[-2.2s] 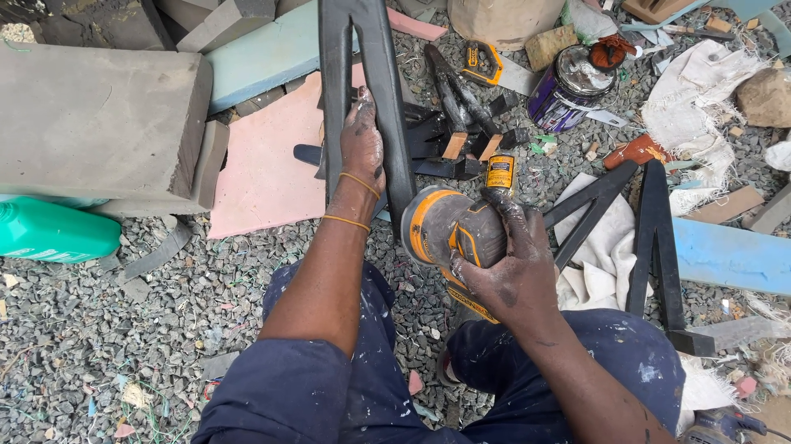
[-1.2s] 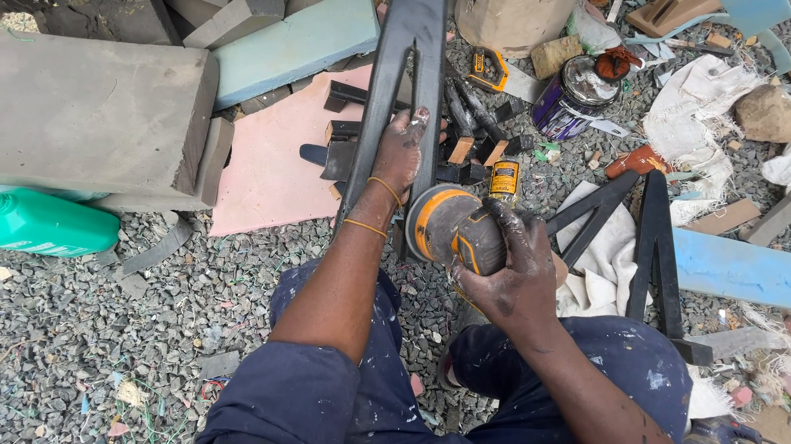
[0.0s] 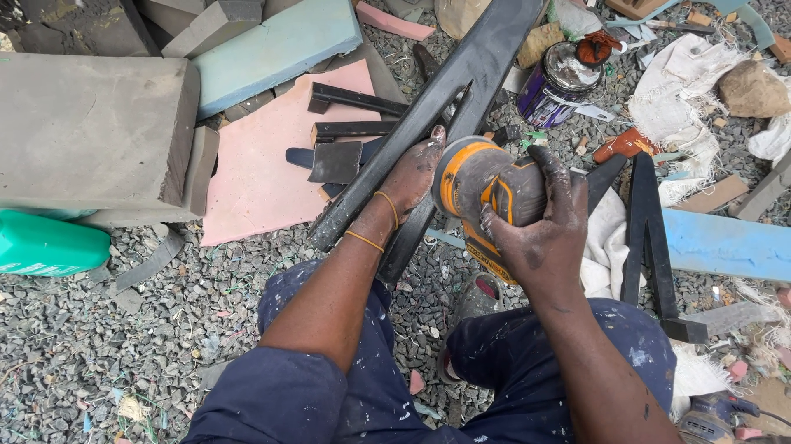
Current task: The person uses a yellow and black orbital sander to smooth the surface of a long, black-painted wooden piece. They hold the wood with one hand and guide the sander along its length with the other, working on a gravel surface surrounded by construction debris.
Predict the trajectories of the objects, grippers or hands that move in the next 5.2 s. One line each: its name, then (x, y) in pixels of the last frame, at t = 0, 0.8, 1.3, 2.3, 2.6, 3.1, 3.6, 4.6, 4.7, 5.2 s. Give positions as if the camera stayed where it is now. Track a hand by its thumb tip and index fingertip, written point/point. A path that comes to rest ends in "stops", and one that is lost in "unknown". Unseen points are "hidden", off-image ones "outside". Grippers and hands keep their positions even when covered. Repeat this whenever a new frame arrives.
yellow and black orbital sander: (487, 190) (549, 175) (543, 170) (477, 203) (460, 215) (442, 230) (474, 203) (481, 195) (464, 210) (466, 230)
long black forked wooden piece: (452, 106) (465, 104) (474, 118) (429, 94) (408, 89) (382, 80) (434, 102) (443, 122) (419, 109) (396, 170)
left hand: (438, 132)/(454, 146) (455, 141)/(465, 154) (461, 155)/(464, 168) (432, 128)/(442, 140) (418, 120)/(428, 131) (392, 108)/(404, 116) (429, 130)/(440, 143) (416, 118)/(432, 133) (411, 120)/(427, 134) (406, 197)/(403, 205)
right hand: (489, 211)/(535, 152) (546, 186)/(613, 133) (546, 185)/(610, 130) (481, 221)/(524, 160) (461, 237)/(494, 178) (449, 258)/(467, 196) (474, 221)/(509, 160) (480, 214)/(510, 152) (466, 230)/(487, 167) (465, 238)/(500, 201)

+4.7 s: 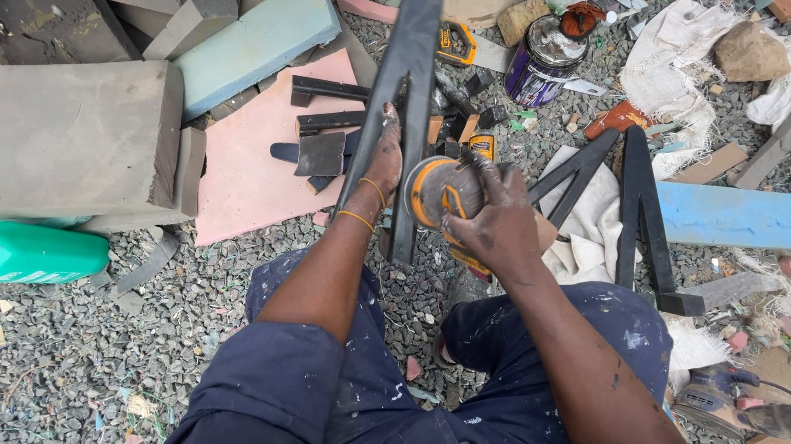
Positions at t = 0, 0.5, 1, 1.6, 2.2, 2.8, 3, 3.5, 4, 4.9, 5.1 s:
yellow and black orbital sander: (450, 197) (455, 217) (458, 203) (460, 181) (463, 181) (444, 202) (439, 209) (413, 243) (407, 247) (460, 206) (432, 229)
long black forked wooden piece: (402, 96) (388, 160) (407, 165) (406, 114) (430, 147) (430, 150) (429, 152) (425, 149) (429, 154) (437, 152) (428, 151)
left hand: (393, 107)/(413, 121) (399, 187)/(396, 195) (398, 231)/(387, 230) (379, 151)/(373, 150) (395, 183)/(386, 178) (395, 185)/(385, 192) (397, 182)/(386, 193) (395, 176)/(382, 188) (392, 184)/(384, 193) (399, 183)/(390, 193) (393, 179)/(385, 193)
right hand: (453, 217)/(471, 152) (453, 225)/(489, 186) (461, 213)/(491, 171) (466, 202)/(491, 141) (463, 202)/(499, 152) (450, 228)/(471, 163) (448, 238)/(467, 172) (421, 272)/(430, 204) (416, 273)/(427, 205) (465, 223)/(499, 164) (439, 250)/(477, 188)

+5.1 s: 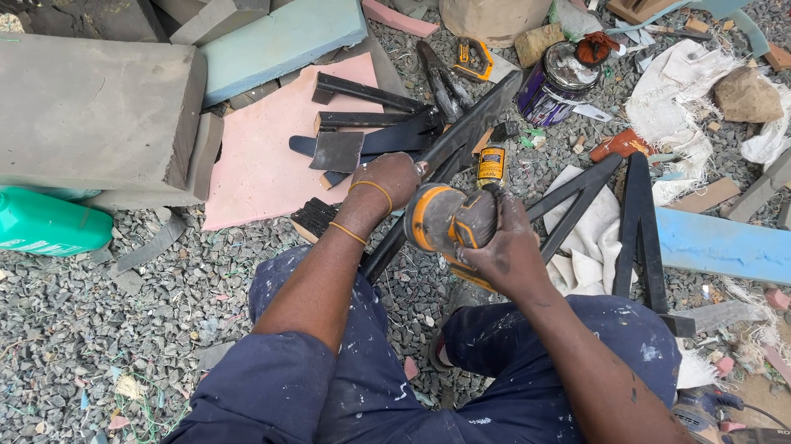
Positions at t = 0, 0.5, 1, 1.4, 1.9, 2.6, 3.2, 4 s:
yellow and black orbital sander: (452, 222) (482, 198) (436, 226) (412, 250) (434, 261) (477, 214) (488, 202) (528, 181)
long black forked wooden piece: (452, 147) (463, 143) (451, 143) (448, 139) (439, 115) outside outside (522, 48)
left hand: (417, 172)/(406, 186) (423, 170)/(408, 183) (419, 167)/(405, 175) (414, 164)/(403, 172) (409, 132)/(400, 153) (395, 86)/(431, 92) (422, 100)/(451, 102) (455, 148)/(465, 134)
right hand: (458, 242)/(499, 185) (481, 218)/(519, 166) (438, 254)/(469, 196) (419, 286)/(436, 224) (444, 278)/(461, 222) (475, 213)/(527, 184) (512, 190)/(539, 180) (575, 169)/(582, 166)

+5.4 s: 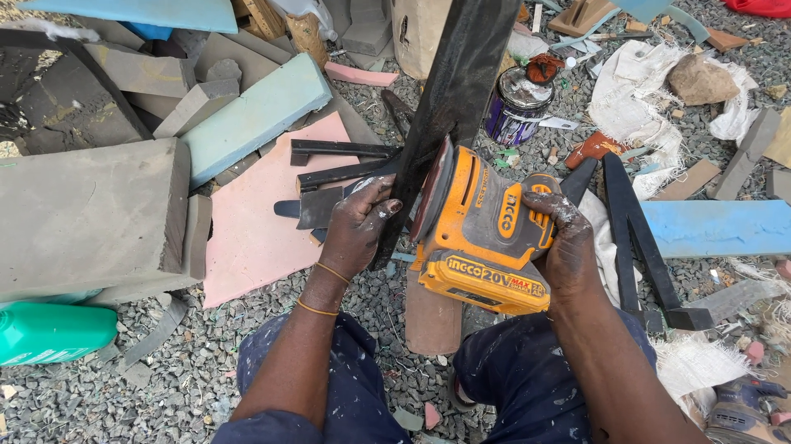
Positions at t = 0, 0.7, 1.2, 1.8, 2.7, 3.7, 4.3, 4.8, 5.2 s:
yellow and black orbital sander: (484, 222) (438, 264) (450, 243) (456, 242) (443, 235) (508, 192) (536, 175) (504, 198) (493, 199)
long black forked wooden piece: (445, 105) (406, 83) (421, 101) (421, 136) (419, 146) (446, 197) (459, 206) (440, 204) (431, 154)
left hand: (391, 203)/(394, 179) (373, 176)/(372, 151) (389, 185)/(388, 165) (391, 193)/(404, 185) (401, 193)/(410, 181) (427, 218)/(437, 219) (442, 237)/(442, 224) (427, 212)/(431, 231) (402, 195)/(409, 203)
right hand: (530, 201)/(523, 195) (467, 240)/(470, 242) (479, 226)/(477, 225) (467, 229)/(500, 212) (441, 259)/(497, 202) (502, 211)/(574, 156) (528, 195)/(600, 141) (499, 218)/(557, 158) (490, 227)/(541, 161)

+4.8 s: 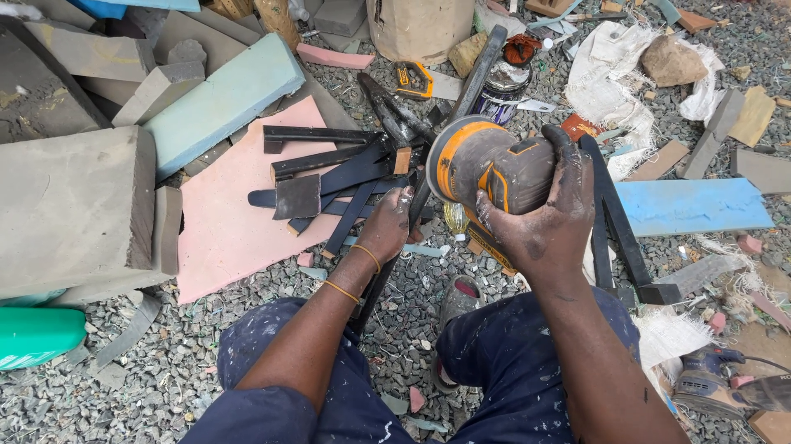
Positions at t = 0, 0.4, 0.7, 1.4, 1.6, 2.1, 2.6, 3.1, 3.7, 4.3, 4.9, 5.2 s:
yellow and black orbital sander: (492, 173) (481, 174) (484, 179) (470, 173) (469, 171) (500, 152) (518, 144) (510, 158) (544, 140) (503, 159) (525, 147) (505, 159)
long black forked wooden piece: (425, 183) (415, 129) (411, 130) (410, 136) (406, 140) (416, 157) (423, 166) (419, 164) (438, 171) (418, 174) (435, 170) (427, 169)
left hand: (412, 191)/(416, 211) (386, 173)/(393, 182) (377, 167)/(382, 175) (384, 180)/(388, 184) (383, 180)/(390, 184) (391, 189)/(395, 190) (394, 197)/(398, 196) (391, 197)/(397, 196) (404, 203)/(404, 202) (395, 201)/(400, 198) (406, 197)/(408, 200) (403, 197)/(406, 192)
right hand: (487, 194)/(547, 129) (478, 203)/(531, 133) (475, 205)/(533, 138) (464, 206)/(526, 139) (464, 206)/(526, 140) (486, 186)/(564, 119) (508, 174)/(592, 106) (504, 192)/(573, 116) (529, 173)/(616, 95) (496, 191)/(566, 114) (514, 176)/(594, 113) (497, 185)/(571, 128)

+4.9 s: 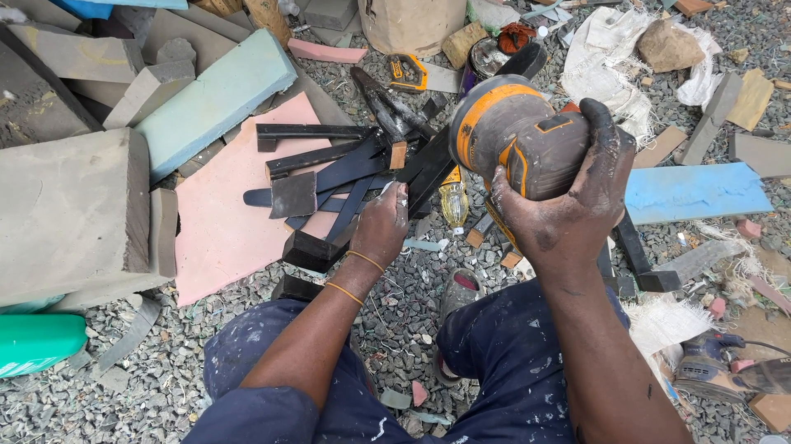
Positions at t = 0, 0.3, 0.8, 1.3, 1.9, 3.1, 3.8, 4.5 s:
yellow and black orbital sander: (519, 141) (499, 153) (496, 167) (463, 194) (430, 211) (412, 236) (409, 241) (428, 209)
long black forked wooden piece: (430, 166) (422, 165) (426, 134) (364, 111) (366, 126) (344, 116) (338, 109) (370, 120)
left hand: (401, 194)/(403, 197) (399, 194)/(401, 189) (394, 175)/(399, 174) (332, 141)/(385, 155) (359, 146)/(384, 138) (347, 141)/(353, 137) (343, 137)/(344, 129) (372, 153)/(372, 145)
right hand: (509, 170)/(587, 105) (491, 180)/(564, 120) (486, 190)/(550, 127) (466, 215)/(516, 145) (430, 236)/(474, 168) (411, 258)/(443, 187) (412, 262)/(438, 190) (428, 233)/(473, 165)

